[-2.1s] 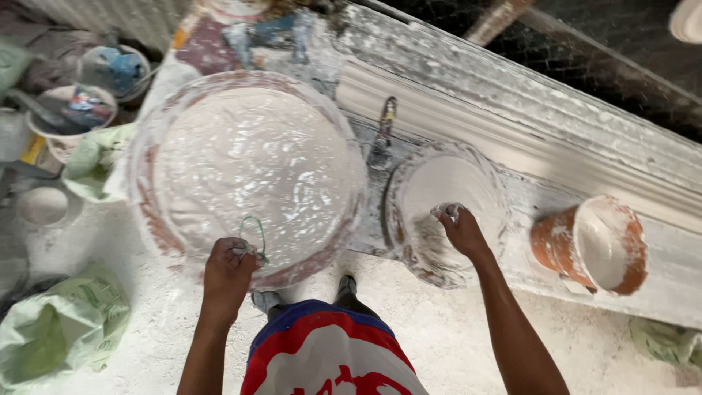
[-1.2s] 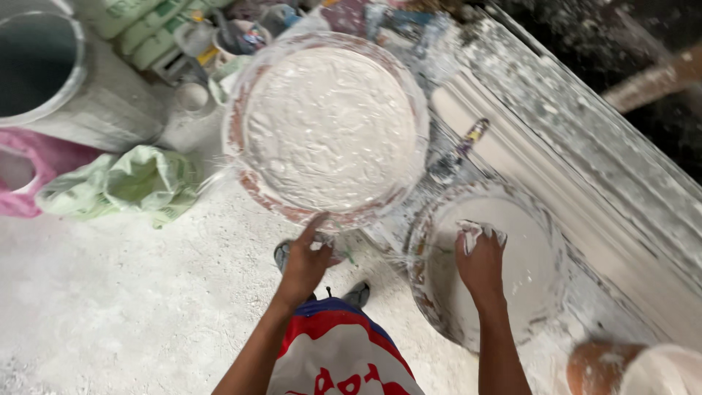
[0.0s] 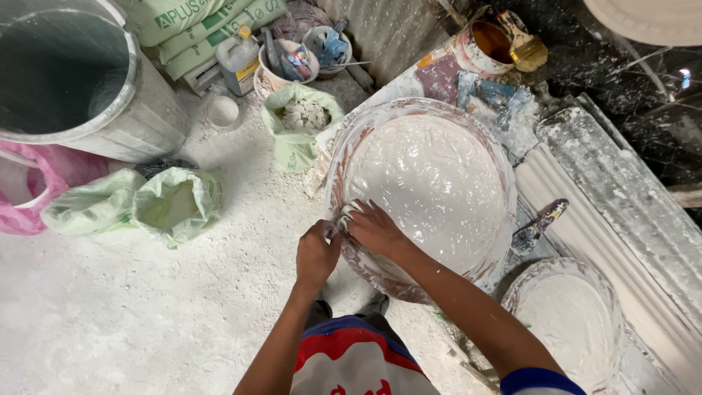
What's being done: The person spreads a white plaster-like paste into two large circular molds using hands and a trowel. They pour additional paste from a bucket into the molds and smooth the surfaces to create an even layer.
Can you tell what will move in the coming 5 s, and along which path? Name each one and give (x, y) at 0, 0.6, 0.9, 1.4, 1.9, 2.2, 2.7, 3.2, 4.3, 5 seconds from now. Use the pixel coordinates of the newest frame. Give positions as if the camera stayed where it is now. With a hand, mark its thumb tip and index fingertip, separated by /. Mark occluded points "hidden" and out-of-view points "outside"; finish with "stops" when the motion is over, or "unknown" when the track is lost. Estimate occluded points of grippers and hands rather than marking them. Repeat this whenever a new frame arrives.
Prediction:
green wire loop with fiber strands: (338, 227) (336, 220) (338, 222) (342, 227) (349, 219) (352, 220) hidden hidden hidden hidden
left hand: (339, 232)/(331, 230) (328, 225)/(322, 223) (331, 229)/(322, 223) (334, 236)/(325, 218) (337, 231)/(356, 217) (338, 232)/(354, 217) (335, 229)/(350, 218) (336, 226)/(355, 213) (348, 217)/(317, 185) (352, 226)/(314, 187)
right hand: (353, 231)/(349, 222) (354, 221)/(358, 210) (355, 228)/(359, 212) (366, 222)/(369, 214) (365, 220)/(375, 213) (443, 193)/(453, 195) (354, 239)/(365, 222) (350, 243)/(361, 213) (356, 250)/(364, 220) (357, 236)/(365, 205)

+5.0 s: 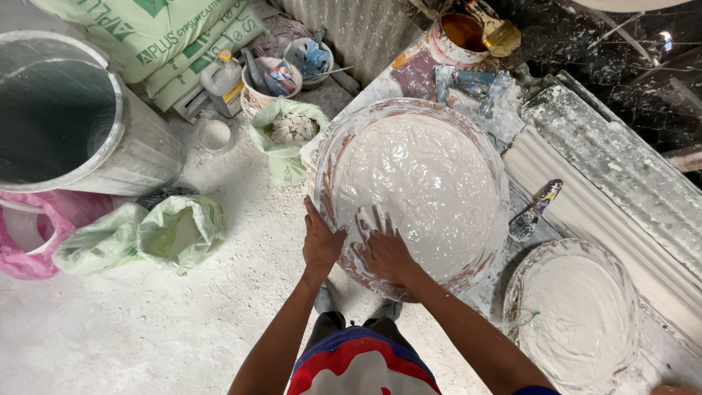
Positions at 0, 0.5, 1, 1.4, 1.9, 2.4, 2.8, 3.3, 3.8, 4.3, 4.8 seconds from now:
left hand: (345, 234)/(302, 201) (333, 226)/(303, 200) (329, 225)/(305, 206) (318, 234)/(301, 216) (321, 235)/(300, 218) (321, 241)/(300, 222) (317, 248)/(297, 233) (315, 248)/(298, 232) (307, 236)/(283, 215) (389, 256)/(358, 223) (518, 351)/(516, 324)
right hand: (351, 244)/(356, 212) (346, 242)/(350, 217) (371, 232)/(388, 209) (344, 262)/(354, 239) (354, 242)/(372, 237) (351, 151)/(361, 134) (426, 143)/(448, 146) (448, 234)/(471, 246) (422, 301)/(443, 292) (454, 292)/(464, 266) (569, 317)/(555, 304)

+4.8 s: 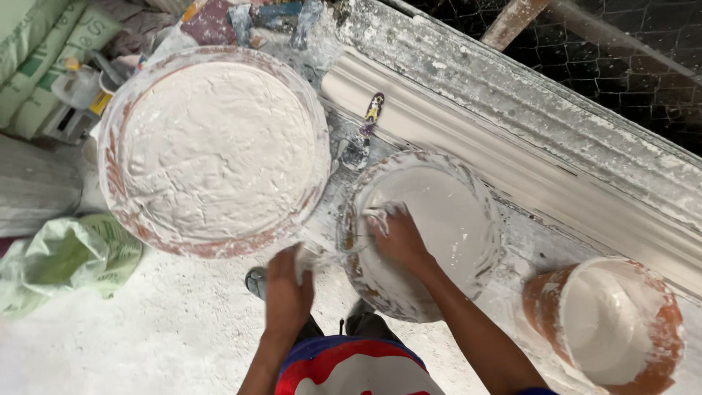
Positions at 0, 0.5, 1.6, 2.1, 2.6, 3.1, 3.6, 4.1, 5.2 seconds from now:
green wire loop with fiber strands: (360, 236) (359, 240) (347, 235) (352, 239) (365, 233) (365, 236) (360, 238) (355, 246) (347, 243)
left hand: (309, 268)/(300, 244) (353, 244)/(347, 239) (335, 247)/(329, 243) (337, 245)/(332, 239) (344, 246)/(363, 231) (356, 249)/(365, 236) (359, 247)/(367, 238) (349, 255)/(340, 231) (339, 255)/(329, 239)
right hand: (369, 219)/(364, 212) (369, 243)/(369, 228) (365, 238)/(362, 222) (373, 241)/(375, 234) (382, 243)/(382, 239) (437, 215)/(428, 201) (389, 254)/(403, 244) (372, 266)/(382, 256) (382, 257)/(396, 245)

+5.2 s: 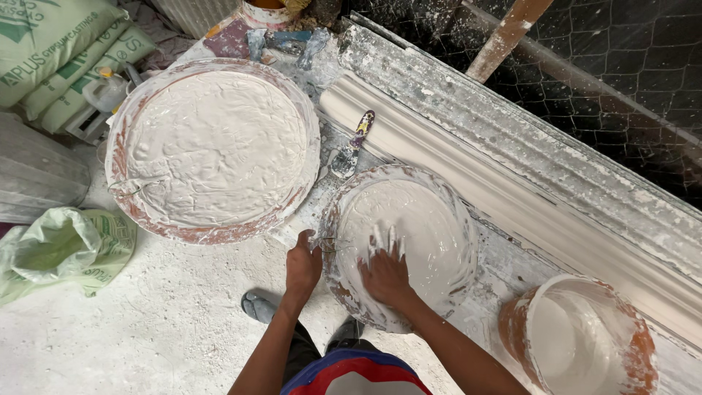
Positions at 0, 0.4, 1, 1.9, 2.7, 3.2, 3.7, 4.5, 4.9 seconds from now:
left hand: (316, 248)/(309, 232) (316, 248)/(310, 231) (317, 250)/(310, 231) (319, 251)/(311, 231) (318, 253)/(305, 235) (317, 299)/(287, 295) (295, 387)/(276, 377) (197, 342)/(194, 319) (219, 280)/(219, 249)
right hand: (356, 256)/(374, 251) (359, 253)/(374, 245) (367, 254)/(382, 237) (368, 258)/(384, 252) (350, 268)/(364, 260) (341, 220)/(357, 196) (364, 257)/(365, 238) (420, 278)/(433, 276) (412, 259)/(416, 258)

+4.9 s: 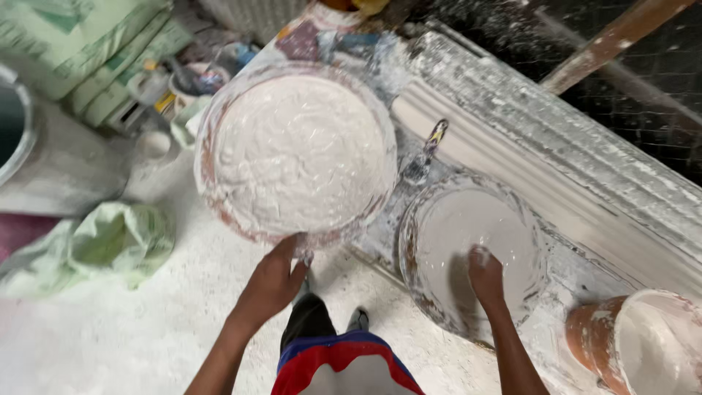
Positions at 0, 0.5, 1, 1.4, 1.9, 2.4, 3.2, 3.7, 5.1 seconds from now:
orange plastic bucket: (638, 345) (638, 345) (638, 345) (638, 345) (638, 345) (638, 345) (638, 345) (638, 345) (664, 356)
left hand: (306, 262)/(303, 231) (349, 243)/(357, 221) (394, 270)/(396, 248) (391, 255)/(394, 228) (459, 262)/(456, 226) (535, 306)/(525, 275) (554, 315)/(533, 279) (532, 305)/(512, 263) (649, 330)/(616, 316)
right hand: (475, 249)/(475, 248) (493, 243)/(485, 244) (420, 281)/(441, 266) (418, 277)/(433, 268) (509, 290)/(505, 295) (579, 251)/(567, 259) (571, 194)/(561, 184) (620, 206)/(608, 195) outside

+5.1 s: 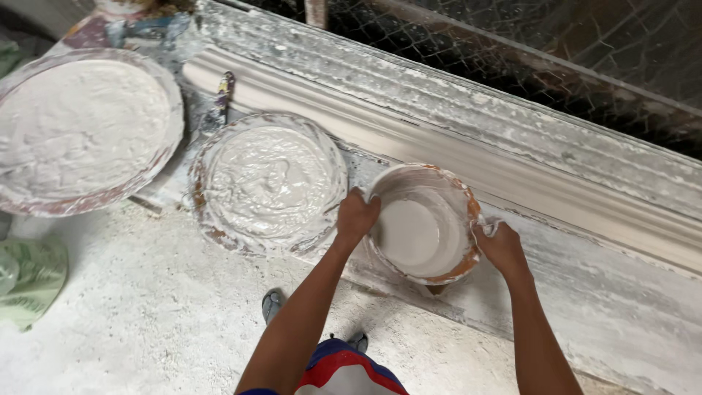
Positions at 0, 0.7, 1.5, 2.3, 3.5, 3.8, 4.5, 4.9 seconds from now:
orange plastic bucket: (422, 223) (393, 233) (375, 230) (363, 228) stops
left hand: (375, 196)/(361, 197) (343, 212)/(336, 205) (332, 215)/(320, 206) (323, 210)/(319, 212) (322, 211)/(318, 205) stops
right hand: (472, 225)/(485, 224) (422, 212)/(432, 208) (367, 242)/(373, 230) (365, 271)/(369, 260) (349, 252)/(356, 244) (376, 253)/(383, 245) (346, 260)/(352, 253) (356, 243)/(363, 238)

